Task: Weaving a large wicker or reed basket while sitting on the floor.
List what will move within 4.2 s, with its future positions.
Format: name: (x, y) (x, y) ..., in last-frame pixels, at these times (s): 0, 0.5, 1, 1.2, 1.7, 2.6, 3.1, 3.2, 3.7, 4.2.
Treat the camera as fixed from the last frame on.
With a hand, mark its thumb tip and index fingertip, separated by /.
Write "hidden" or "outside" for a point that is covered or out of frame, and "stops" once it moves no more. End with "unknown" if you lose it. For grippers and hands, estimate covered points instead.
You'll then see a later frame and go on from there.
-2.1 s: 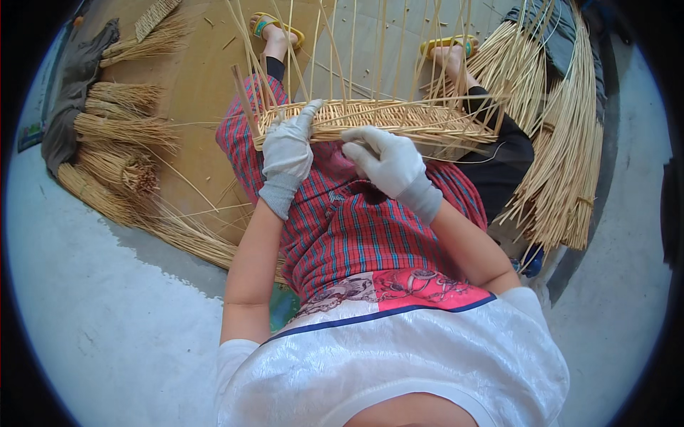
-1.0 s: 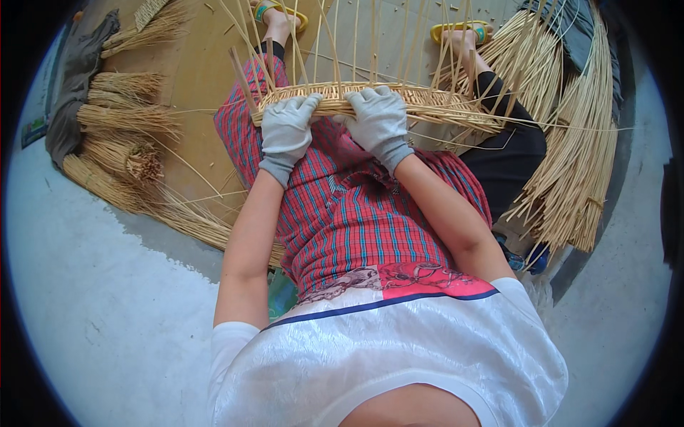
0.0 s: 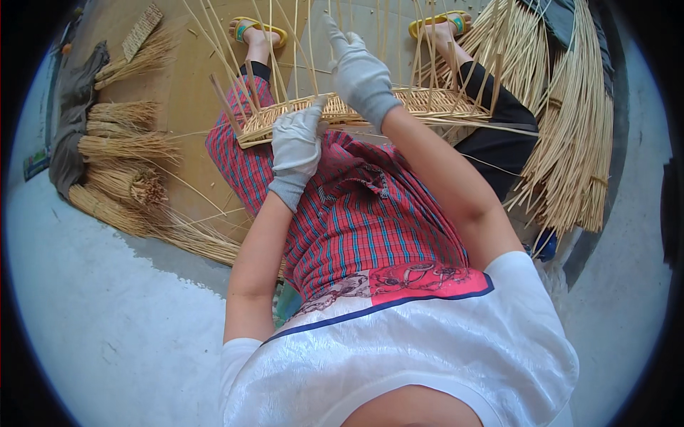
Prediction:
woven wicker basket with upright stakes: (366, 109) (362, 109) (366, 109) (368, 107) (373, 128) (327, 127) (362, 86) (366, 87) (369, 104) (357, 121)
long thin reed strand: (198, 221) (198, 221) (198, 221) (198, 221) (198, 221) (198, 221) (229, 210) (233, 207) (192, 202) (527, 141)
left hand: (325, 123)/(324, 104) (343, 123)/(342, 110) (365, 128)/(382, 92) (360, 131)/(367, 107) (339, 128)/(343, 113) (336, 142)/(327, 115) (298, 193)/(286, 189) (297, 187)/(283, 185) (210, 210)/(210, 187) (378, 146)/(389, 122)
right hand: (344, 57)/(338, 24) (388, 106)/(392, 83) (438, 130)/(432, 118) (435, 110)/(442, 93) (315, 58)/(285, 15) (417, 128)/(416, 73) (448, 109)/(444, 58) (449, 112)/(444, 62) (428, 122)/(437, 74) (468, 139)/(454, 134)

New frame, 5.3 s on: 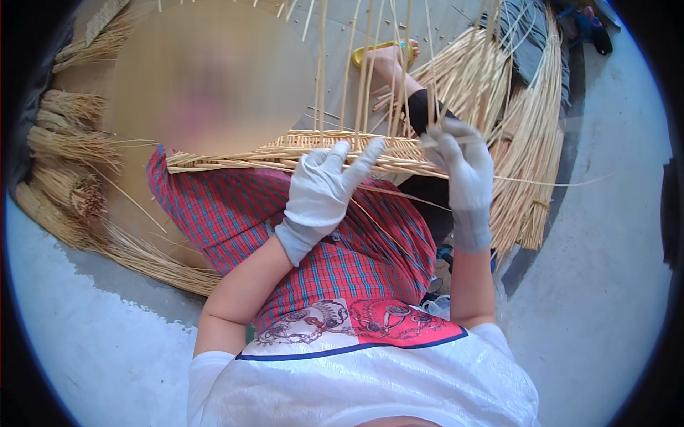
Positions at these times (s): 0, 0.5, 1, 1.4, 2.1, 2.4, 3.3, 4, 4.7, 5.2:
woven wicker basket with upright stakes: (318, 152) (308, 151) (325, 118) (332, 108) (323, 109) (316, 118) (336, 151) (330, 149) (340, 149) (339, 152)
long thin reed strand: (470, 139) (477, 193) hidden hidden hidden hidden hidden hidden hidden hidden
long thin reed strand: hidden hidden hidden hidden (202, 268) (177, 277) (515, 204) (461, 251) (490, 164) hidden
left hand: (353, 176)/(375, 140) (349, 163)/(366, 131) (196, 233)/(192, 228) (245, 275)/(234, 277) (220, 272)/(214, 273) (194, 274)/(190, 267) (366, 179)/(380, 165) (344, 214)/(344, 213) (363, 205)/(358, 202) (369, 164)/(398, 132)
right hand: (440, 136)/(434, 121) (421, 137)/(441, 96) (412, 146)/(432, 106) (420, 139)/(445, 97) (416, 142)/(441, 103) (411, 148)/(429, 108) (512, 198)/(490, 183) (416, 224)/(419, 210) (422, 155)/(403, 154) (427, 75)/(441, 33)

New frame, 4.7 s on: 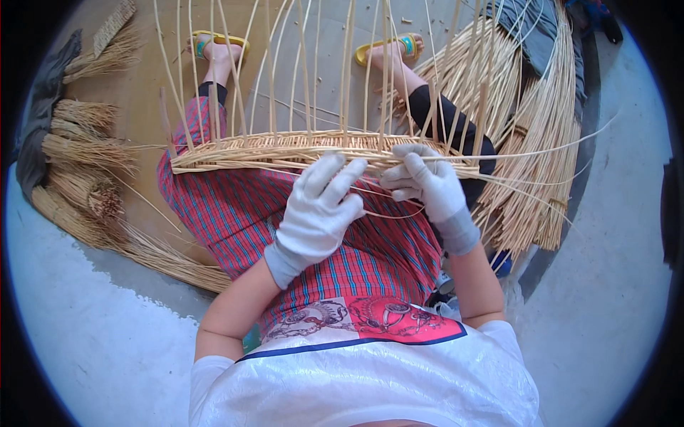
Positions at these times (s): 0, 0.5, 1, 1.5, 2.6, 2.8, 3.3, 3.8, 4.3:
woven wicker basket with upright stakes: (326, 151) (327, 154) (341, 150) (356, 151) (337, 156) (353, 157) (373, 170) (378, 174) (383, 181)
left hand: (352, 206)/(346, 203) (359, 164)/(386, 129) (355, 108)/(403, 90) (365, 113)/(397, 79) (421, 160)/(423, 138) (431, 182)/(436, 133) (427, 198)/(445, 165) (434, 200)/(442, 154) (430, 189)/(441, 169)
right hand: (411, 152)/(395, 151) (406, 68)/(414, 21) (383, 168)/(406, 138) (466, 150)/(484, 121) (454, 159)/(449, 169) (475, 94)/(475, 70) (448, 207)/(474, 139) (492, 95)/(441, 93) (438, 188)/(449, 180)

